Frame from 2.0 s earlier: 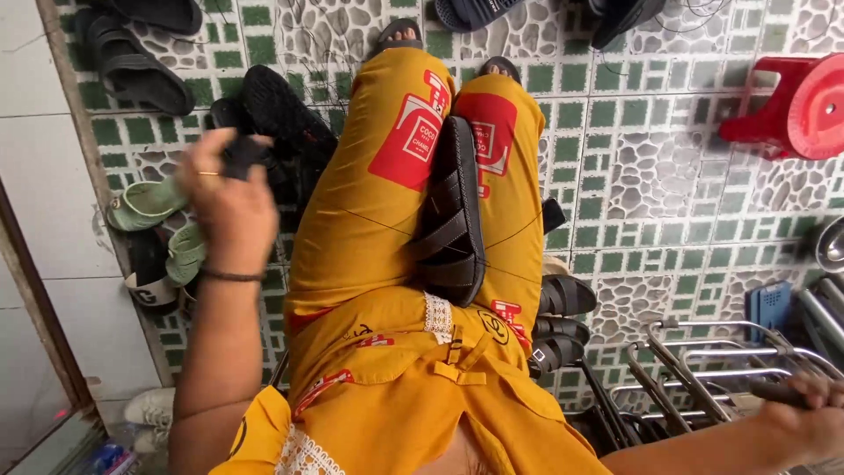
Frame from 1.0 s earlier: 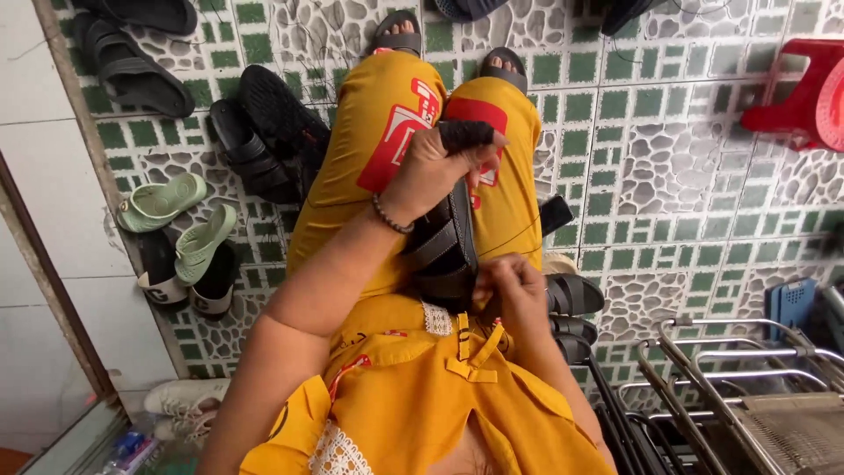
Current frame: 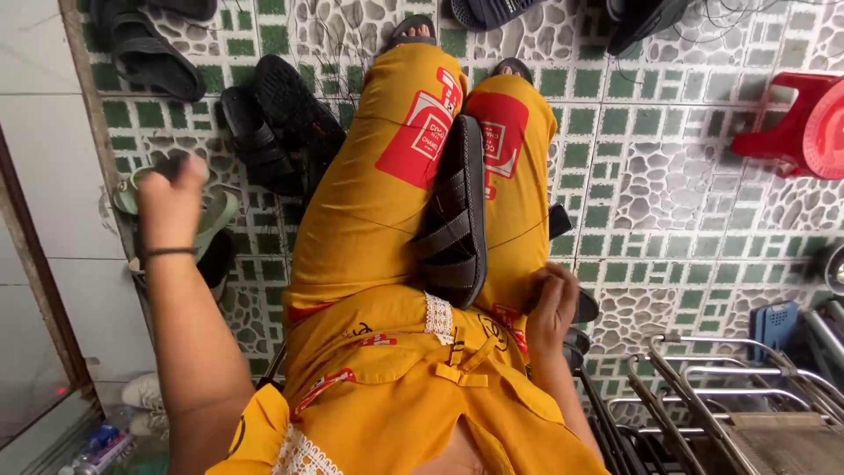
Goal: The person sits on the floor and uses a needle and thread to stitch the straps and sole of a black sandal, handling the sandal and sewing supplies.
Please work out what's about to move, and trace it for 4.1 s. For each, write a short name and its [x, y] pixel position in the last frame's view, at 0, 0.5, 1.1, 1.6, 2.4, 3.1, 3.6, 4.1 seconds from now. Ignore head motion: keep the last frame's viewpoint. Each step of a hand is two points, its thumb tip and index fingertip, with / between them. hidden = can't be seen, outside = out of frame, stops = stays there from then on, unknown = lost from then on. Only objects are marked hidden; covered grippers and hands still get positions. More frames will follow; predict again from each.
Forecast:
dark-handled stitching awl: [541, 293] [516, 265] [508, 248] [508, 262] [514, 269] [563, 282] [501, 271] [689, 409]
thin black thread: [376, 230] [368, 118] [368, 118] [368, 118] [519, 236] [518, 237] [510, 231] [371, 224]
left hand: [186, 155]/[193, 171] [480, 241]/[469, 210] [493, 230]/[483, 207] [456, 255]/[438, 250] [473, 258]/[460, 259] [481, 228]/[477, 202] [472, 254]/[465, 256] [275, 155]/[255, 121]
right hand: [558, 280]/[549, 269] [509, 270]/[491, 250] [497, 251]/[488, 244] [491, 262]/[486, 248] [498, 268]/[494, 255] [541, 290]/[541, 244] [489, 267]/[478, 250] [742, 413]/[731, 427]

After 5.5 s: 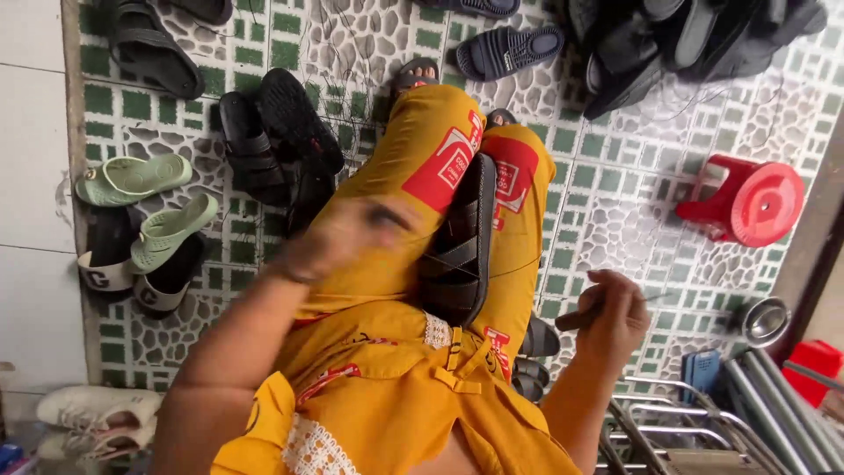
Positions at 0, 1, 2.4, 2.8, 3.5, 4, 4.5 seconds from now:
black strapped sandal: [462, 240] [472, 231] [464, 227] [461, 229] [472, 234] [491, 229] [483, 232]
dark-handled stitching awl: [583, 317] [486, 273] [499, 296] [498, 291] [495, 301] [566, 327] [499, 333]
thin black thread: [525, 268] hidden hidden hidden [363, 235] [509, 297] [485, 295]
left hand: [408, 238]/[418, 224] [442, 239]/[432, 238] [468, 265]/[466, 230] [465, 272]/[459, 237] [461, 286]/[434, 277] [486, 279]/[486, 268] [456, 286]/[465, 255]
right hand: [629, 278]/[603, 279] [466, 263]/[498, 242] [495, 300]/[477, 277] [476, 287]/[481, 281] [485, 300]/[481, 285] [561, 329]/[554, 291] [497, 298]/[484, 300]

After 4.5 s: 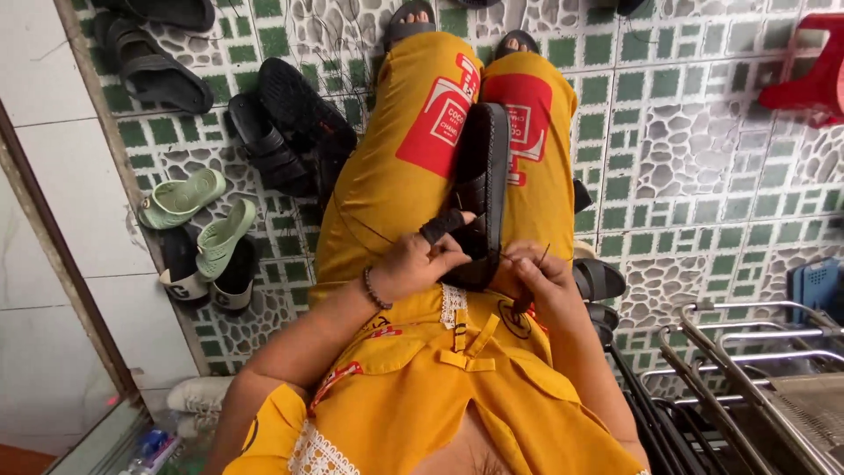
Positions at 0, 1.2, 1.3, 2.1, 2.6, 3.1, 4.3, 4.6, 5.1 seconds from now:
black strapped sandal: [479, 195] [476, 178] [476, 178] [469, 194] [467, 187] [463, 190] [486, 195] [482, 196] [476, 196]
dark-handled stitching awl: [526, 296] [514, 275] [503, 272] [531, 268] [528, 252] [519, 254] [571, 288] [536, 287] [801, 350]
thin black thread: [508, 257] [516, 236] [543, 240] [381, 210] [369, 203] [355, 195] [374, 204] [517, 257] [520, 257]
left hand: [469, 255]/[473, 221] [503, 209]/[514, 207] [507, 186]/[515, 180] [291, 179]/[265, 192] [487, 223]/[501, 167] [467, 250]/[465, 226] [486, 216]/[476, 207] [474, 250]/[473, 232] [265, 158]/[232, 133]
right hand: [519, 259]/[505, 263] [518, 258]/[505, 265] [503, 250]/[492, 259] [519, 258]/[504, 238] [522, 256]/[503, 236] [501, 257]/[500, 245] [550, 284]/[553, 239] [532, 257]/[516, 249] outside

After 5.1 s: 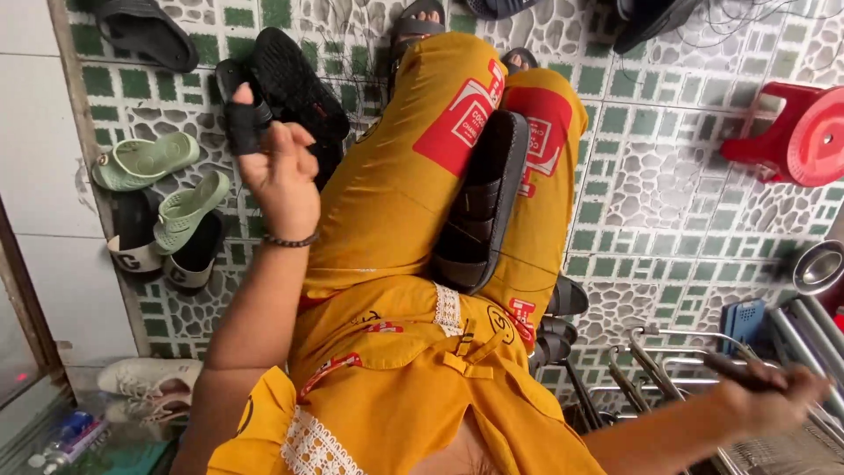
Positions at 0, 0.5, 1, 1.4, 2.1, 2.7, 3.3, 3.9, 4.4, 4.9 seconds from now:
dark-handled stitching awl: [745, 376] [527, 272] [500, 279] [535, 274] [527, 254] [517, 248] [523, 252] [601, 272] [521, 289] [785, 364]
thin black thread: [521, 264] [517, 257] [545, 240] [519, 253] [426, 210] [363, 182] [392, 201] [536, 247] [375, 202] [378, 263]
left hand: [277, 129]/[244, 95] [481, 259]/[492, 215] [529, 162]/[530, 162] [422, 201]/[432, 205] [482, 228]/[500, 182] [486, 240]/[470, 217] [478, 250]/[454, 244] [506, 239]/[501, 227] [479, 253]/[476, 255] [287, 123]/[261, 85]
right hand: [826, 394]/[804, 385] [504, 262]/[504, 254] [517, 239]/[505, 245] [575, 264]/[563, 255] [520, 260]/[501, 240] [495, 250]/[497, 242] [506, 253]/[504, 244] [593, 274]/[580, 243] [519, 268]/[498, 253] outside

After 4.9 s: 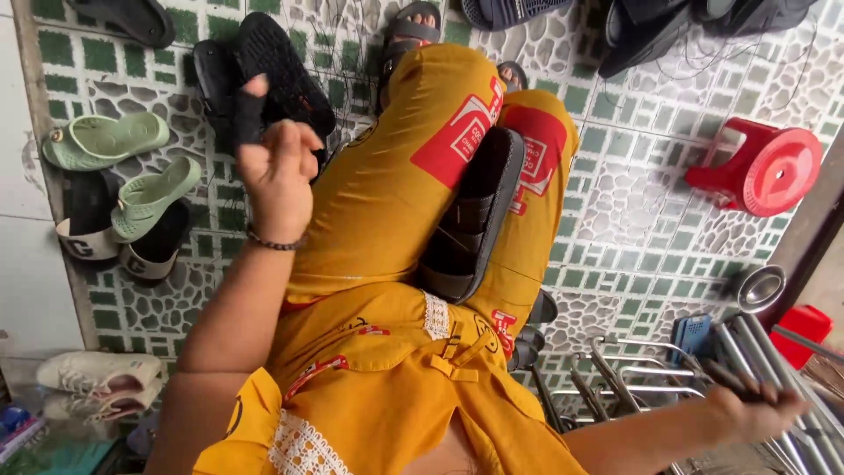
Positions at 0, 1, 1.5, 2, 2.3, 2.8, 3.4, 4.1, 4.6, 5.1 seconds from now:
black strapped sandal: [472, 215] [472, 215] [476, 227] [488, 229] [479, 231] [483, 219] [481, 213] [481, 215] [482, 196] [477, 193]
dark-handled stitching awl: [736, 383] [497, 289] [510, 285] [509, 284] [509, 290] hidden hidden [520, 282] [527, 253] [516, 250]
thin black thread: [369, 274] [536, 246] [366, 213] [347, 210] hidden hidden hidden hidden hidden hidden
left hand: [287, 127]/[260, 84] [544, 193]/[540, 194] [277, 167]/[290, 184] [484, 296]/[451, 269] [449, 291]/[443, 261] [469, 212]/[429, 233] [462, 223]/[433, 235] [471, 226]/[503, 208] [490, 227]/[488, 201] [487, 226]/[485, 207]
right hand: [808, 410]/[790, 403] [516, 243]/[506, 258] [475, 276]/[506, 241] [484, 269]/[507, 245] [473, 281]/[493, 251] [477, 230]/[511, 199] [475, 235]/[506, 205] [507, 274]/[500, 246] [519, 263]/[500, 238] [495, 251]/[497, 246]

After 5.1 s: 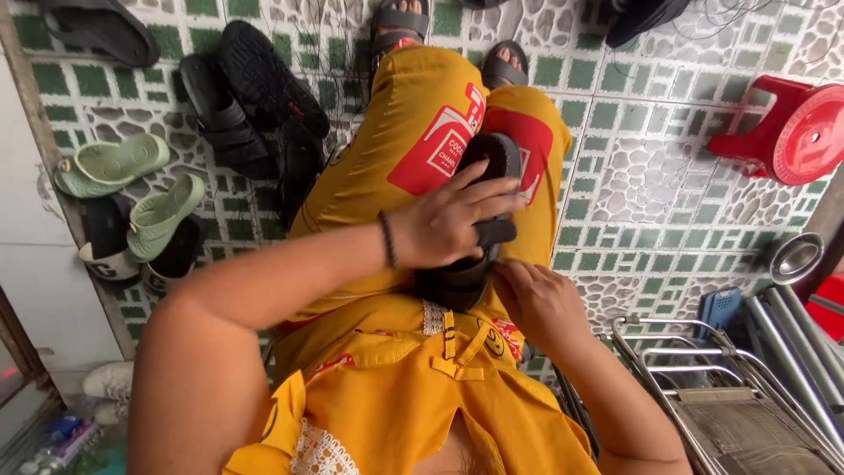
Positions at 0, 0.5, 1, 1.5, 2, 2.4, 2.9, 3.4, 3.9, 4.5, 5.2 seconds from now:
black strapped sandal: [472, 224] [477, 241] [484, 243] [474, 233] [471, 234] [472, 235] [478, 227] [477, 228] [468, 233] [468, 233] [474, 237]
dark-handled stitching awl: [517, 280] [534, 306] [534, 306] [534, 306] [534, 306] [535, 315] [506, 292] [571, 312] [532, 308] [518, 333] [515, 328]
thin black thread: hidden hidden hidden hidden [349, 250] [328, 229] [346, 217] [520, 326] [501, 317] [343, 241] [352, 234]
left hand: [486, 253]/[483, 234] [461, 287]/[445, 296] [473, 292]/[454, 304] [449, 271]/[433, 273] [116, 8]/outside [421, 263]/[402, 252] [461, 274]/[441, 269] [444, 257]/[450, 275] [422, 233]/[427, 211] [418, 300]/[399, 295] [454, 275]/[431, 276]
right hand: [496, 279]/[499, 271] [545, 329]/[540, 324] [476, 313]/[493, 288] [472, 308]/[479, 281] [494, 312]/[495, 292] [519, 343]/[520, 323] [488, 293]/[495, 271] [548, 304]/[533, 267] [505, 297]/[512, 274] [520, 287]/[507, 291] [530, 288]/[528, 286]

